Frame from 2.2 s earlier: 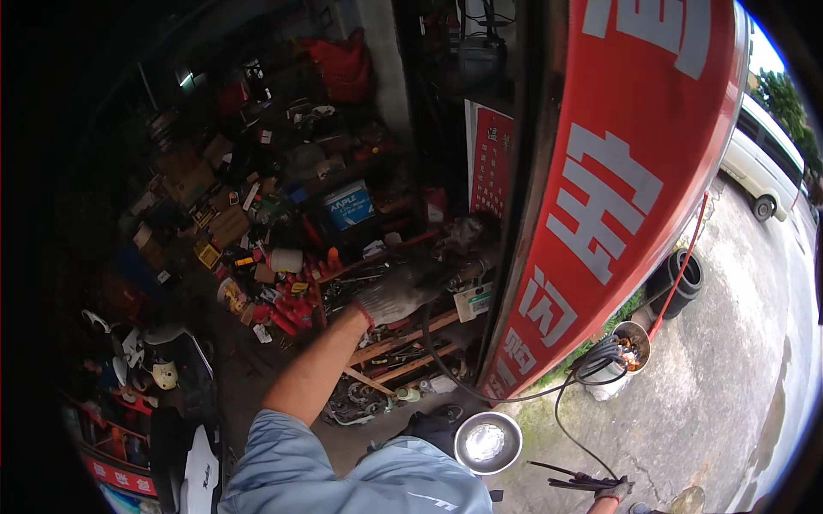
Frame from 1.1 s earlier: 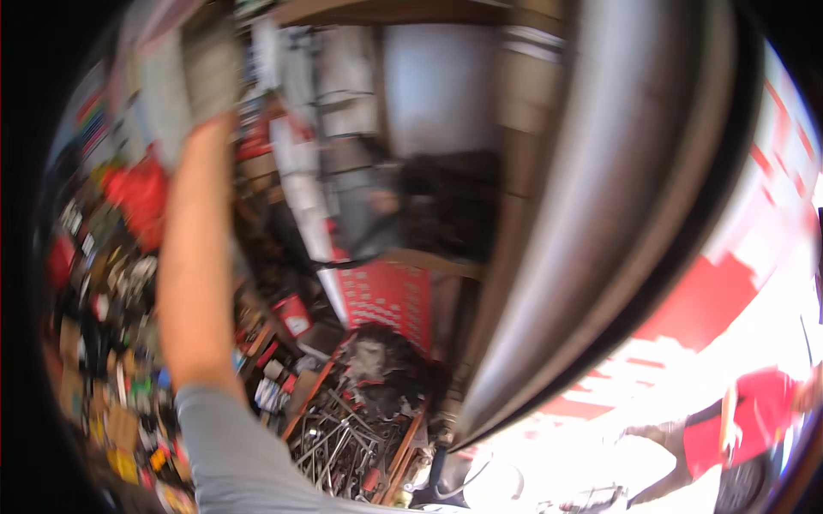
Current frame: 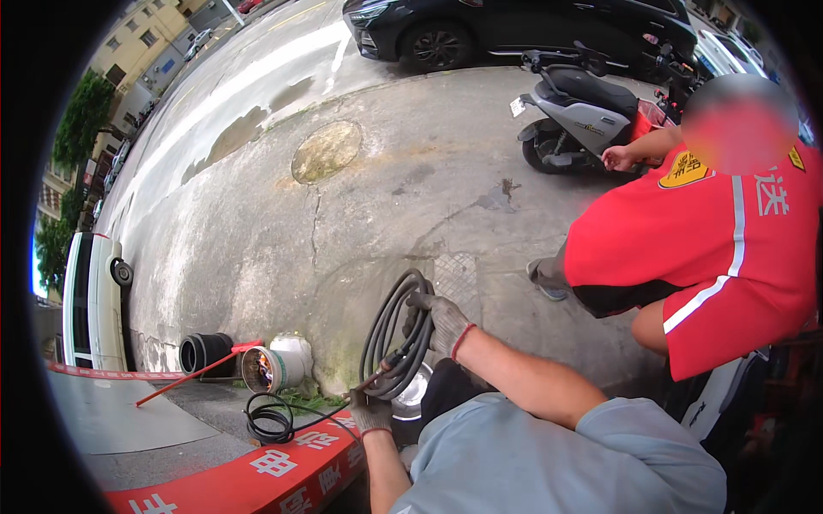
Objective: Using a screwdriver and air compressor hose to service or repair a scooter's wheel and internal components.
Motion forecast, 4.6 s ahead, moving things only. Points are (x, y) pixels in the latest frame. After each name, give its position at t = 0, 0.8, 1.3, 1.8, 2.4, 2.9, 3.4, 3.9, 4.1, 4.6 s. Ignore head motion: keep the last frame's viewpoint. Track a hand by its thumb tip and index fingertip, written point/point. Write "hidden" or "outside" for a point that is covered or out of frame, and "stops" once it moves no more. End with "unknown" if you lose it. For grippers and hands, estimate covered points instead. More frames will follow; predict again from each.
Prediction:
black air hose with reddish inflator wand: (392, 353) (282, 177) (339, 130) (365, 124) (402, 112) (438, 103) (441, 87) (464, 65) (461, 54) (456, 69)
left hand: (348, 390)/(369, 376) (279, 170)/(286, 177) (346, 130)/(347, 134) (372, 130)/(370, 130) (377, 93)/(376, 97) (379, 80)/(378, 79) (388, 70)/(388, 69) (449, 52)/(449, 55) (464, 50)/(463, 59) (458, 68)/(459, 68)
right hand: (412, 294)/(414, 302) (472, 206)/(474, 209) (492, 141)/(491, 145) (476, 145)/(479, 152) (439, 119)/(439, 126) (426, 89)/(423, 94) (430, 75)/(426, 77) (459, 59)/(458, 64) (459, 52)/(460, 57) (532, 64)/(537, 65)

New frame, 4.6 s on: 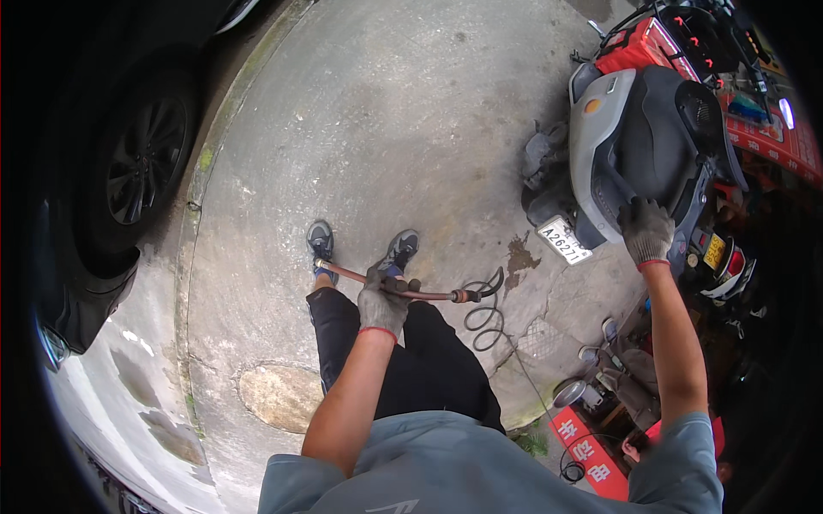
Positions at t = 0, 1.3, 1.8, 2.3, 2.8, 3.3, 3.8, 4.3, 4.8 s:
black air hose with reddish inflator wand: (390, 288) (363, 289) (390, 302) (386, 312) (391, 303) (388, 307) (389, 291) (379, 293) (397, 291)
gray scooter with black seat: (630, 139) (635, 146) (626, 146) (621, 141) (619, 147) (621, 146) (622, 158) (620, 159) (614, 153)
left hand: (370, 268)/(385, 274) (356, 274)/(360, 284) (380, 285)/(385, 296) (377, 296)/(383, 305) (383, 287)/(388, 297) (379, 292)/(384, 301) (383, 277)/(387, 286) (372, 275)/(378, 286) (386, 278)/(395, 284)
right hand: (630, 209)/(639, 206) (654, 204)/(659, 214) (635, 206)/(646, 208) (640, 212)/(649, 210) (631, 219)/(644, 226) (645, 228)/(648, 219) (629, 250)/(630, 238) (605, 240)/(618, 244) (622, 247)/(629, 246)

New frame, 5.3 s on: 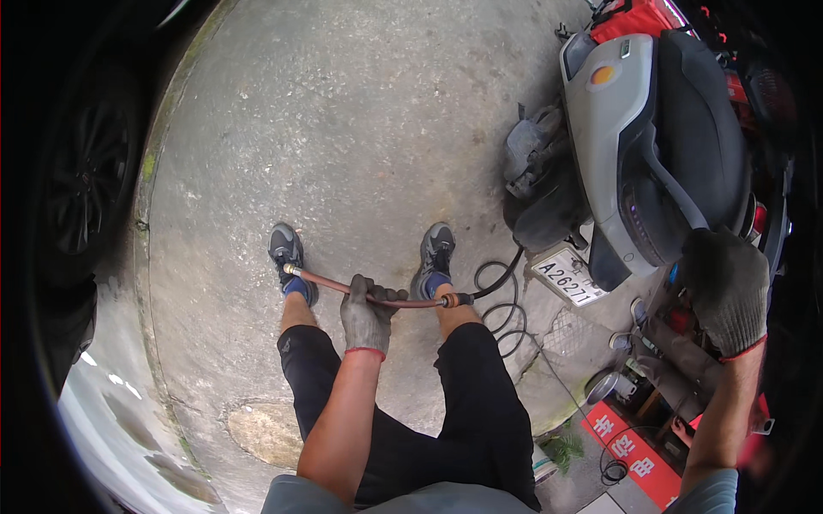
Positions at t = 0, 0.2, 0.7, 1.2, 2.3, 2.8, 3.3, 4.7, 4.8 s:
black air hose with reddish inflator wand: (368, 297) (358, 292) (368, 296) (429, 257) (466, 299) (480, 257) (498, 236) (496, 227) (496, 227)
gray scooter with black seat: (637, 135) (636, 132) (634, 132) (593, 181) stops
left hand: (361, 277)/(369, 290) (363, 274)/(369, 285) (384, 287)/(388, 302) (411, 205)/(419, 213) (508, 222)/(525, 233) (502, 224)/(502, 230) (538, 199)/(544, 200) (546, 199)/(548, 203) (546, 199)/(548, 203)
right hand: (697, 259)/(702, 255) (687, 274)/(695, 271) (703, 254)/(700, 240) (444, 299)/(441, 306) (448, 306)/(445, 306) (461, 265)/(456, 265) (482, 237)/(475, 240) (482, 228)/(470, 232) (481, 229)/(470, 232)

